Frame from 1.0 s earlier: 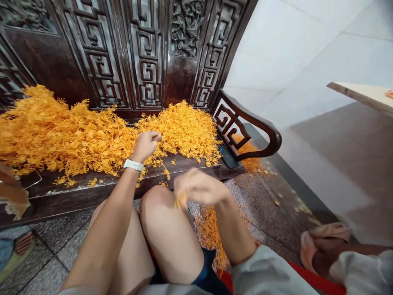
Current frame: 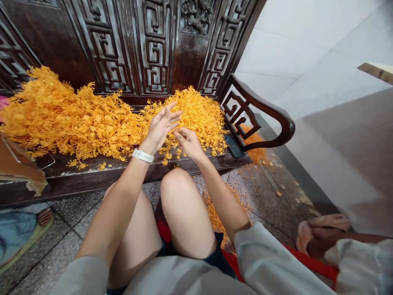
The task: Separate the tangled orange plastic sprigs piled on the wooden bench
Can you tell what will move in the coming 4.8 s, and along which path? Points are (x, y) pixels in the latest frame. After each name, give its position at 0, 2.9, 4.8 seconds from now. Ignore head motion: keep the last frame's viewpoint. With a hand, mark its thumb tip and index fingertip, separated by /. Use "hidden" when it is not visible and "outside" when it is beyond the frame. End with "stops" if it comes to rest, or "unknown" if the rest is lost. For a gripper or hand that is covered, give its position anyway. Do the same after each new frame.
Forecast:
orange plastic sprig with long branching stem: (173, 141) (173, 130) (167, 141)
left hand: (171, 107)/(177, 105) (186, 121)/(175, 122) (164, 111)/(150, 123)
right hand: (173, 132)/(177, 138) (175, 111)/(180, 122) (176, 114)/(181, 122)

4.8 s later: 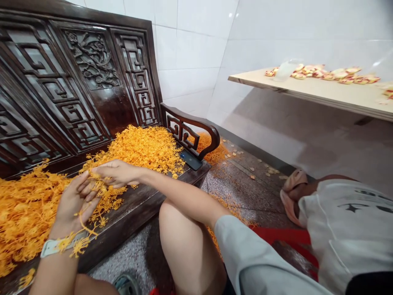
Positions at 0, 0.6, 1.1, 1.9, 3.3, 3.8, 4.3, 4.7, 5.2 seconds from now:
orange plastic sprig with long branching stem: (93, 201) (54, 200) (65, 201) (96, 179) (79, 177) (88, 173) (80, 173) (78, 177) (93, 176)
left hand: (77, 172)/(64, 191) (37, 176)/(41, 193) (57, 172)/(59, 186) (87, 165)/(88, 163) (61, 162)/(72, 162) (81, 159)/(88, 161) (83, 162)/(83, 175) (69, 163)/(75, 167) (91, 165)/(92, 169)
right hand: (92, 168)/(103, 174) (129, 137)/(126, 145) (123, 183)/(132, 184) (102, 154)/(103, 163) (109, 137)/(111, 145) (90, 167)/(105, 169) (76, 196)/(100, 194) (91, 142)/(91, 151) (92, 173)/(99, 173)

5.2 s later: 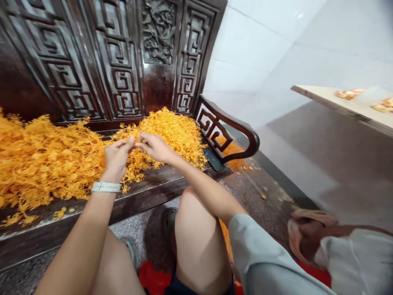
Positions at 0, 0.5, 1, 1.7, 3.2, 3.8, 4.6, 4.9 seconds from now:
orange plastic sprig with long branching stem: (133, 149) (115, 146) (117, 123) (121, 130) (54, 125) (137, 158) (140, 147) (93, 132)
left hand: (135, 138)/(132, 142) (119, 134)/(117, 139) (106, 126)/(113, 132) (145, 142)/(136, 135) (49, 126)/(82, 126) (140, 140)/(143, 158) (138, 137)/(136, 157) (86, 135)/(92, 161)
right hand: (133, 146)/(139, 148) (156, 218)/(147, 213) (145, 130)/(149, 137) (147, 122)/(153, 125) (153, 117)/(152, 125) unknown

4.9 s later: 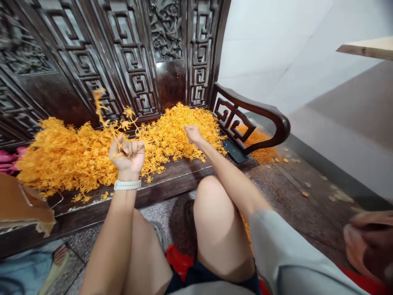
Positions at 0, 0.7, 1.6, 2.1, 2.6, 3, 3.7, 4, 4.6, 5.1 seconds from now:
orange plastic sprig with long branching stem: (120, 129) (152, 119) (134, 114) (141, 119) (134, 119) (122, 120) (122, 118) (135, 119) (246, 166) (238, 213)
left hand: (115, 133)/(121, 153) (138, 123)/(144, 141) (128, 124)/(133, 138) (127, 123)/(133, 137) (125, 125)/(133, 139) (118, 131)/(120, 142) (119, 130)/(122, 143) (133, 128)/(136, 142) (179, 170)/(184, 164) (142, 155)/(141, 152)
right hand: (177, 122)/(188, 129) (154, 131)/(164, 141) (166, 109)/(164, 118) (156, 134)/(167, 139) (159, 125)/(167, 133) (199, 105)/(199, 118) (187, 120)/(188, 121) (163, 130)/(163, 128) (264, 167)/(266, 171) (235, 212)/(238, 210)

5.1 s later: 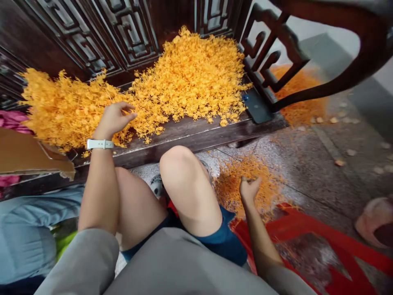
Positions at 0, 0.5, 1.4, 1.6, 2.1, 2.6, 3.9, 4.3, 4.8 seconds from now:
orange plastic sprig with leafy tufts: hidden hidden hidden (158, 81) (178, 57) outside (151, 97) (149, 101) (157, 87)
left hand: (137, 114)/(136, 111) (143, 106)/(140, 105) (134, 89)/(137, 92) (146, 99)/(141, 88) (150, 105)/(137, 98) (145, 106)/(128, 104) (151, 94)/(152, 97) (146, 92)/(148, 97) (152, 74)/(151, 83)
right hand: (243, 176)/(248, 174) (162, 132)/(157, 123) (150, 83)/(152, 81) (153, 75)/(157, 77) (187, 33)/(186, 43) outside (208, 7)/(211, 16) (192, 44)/(193, 54) (183, 65)/(191, 66)

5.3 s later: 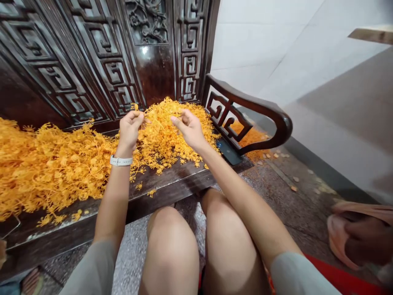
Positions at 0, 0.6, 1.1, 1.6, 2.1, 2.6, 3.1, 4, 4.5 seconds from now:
orange plastic sprig with leafy tufts: (140, 116) (136, 111) (164, 118) (157, 121) (122, 112) (128, 105) (142, 115) (165, 129) (134, 120)
left hand: (143, 114)/(143, 117) (141, 113)/(138, 120) (158, 121)/(156, 103) (162, 121)/(154, 128) (126, 113)/(127, 113) (135, 106)/(132, 113) unknown
right hand: (169, 116)/(173, 118) (169, 111)/(168, 118) (167, 113)/(167, 122) (160, 119)/(163, 121) (131, 195)/(129, 188) (166, 119)/(164, 125) (169, 218)/(168, 218) (165, 128)/(171, 131) (173, 189)/(171, 186)

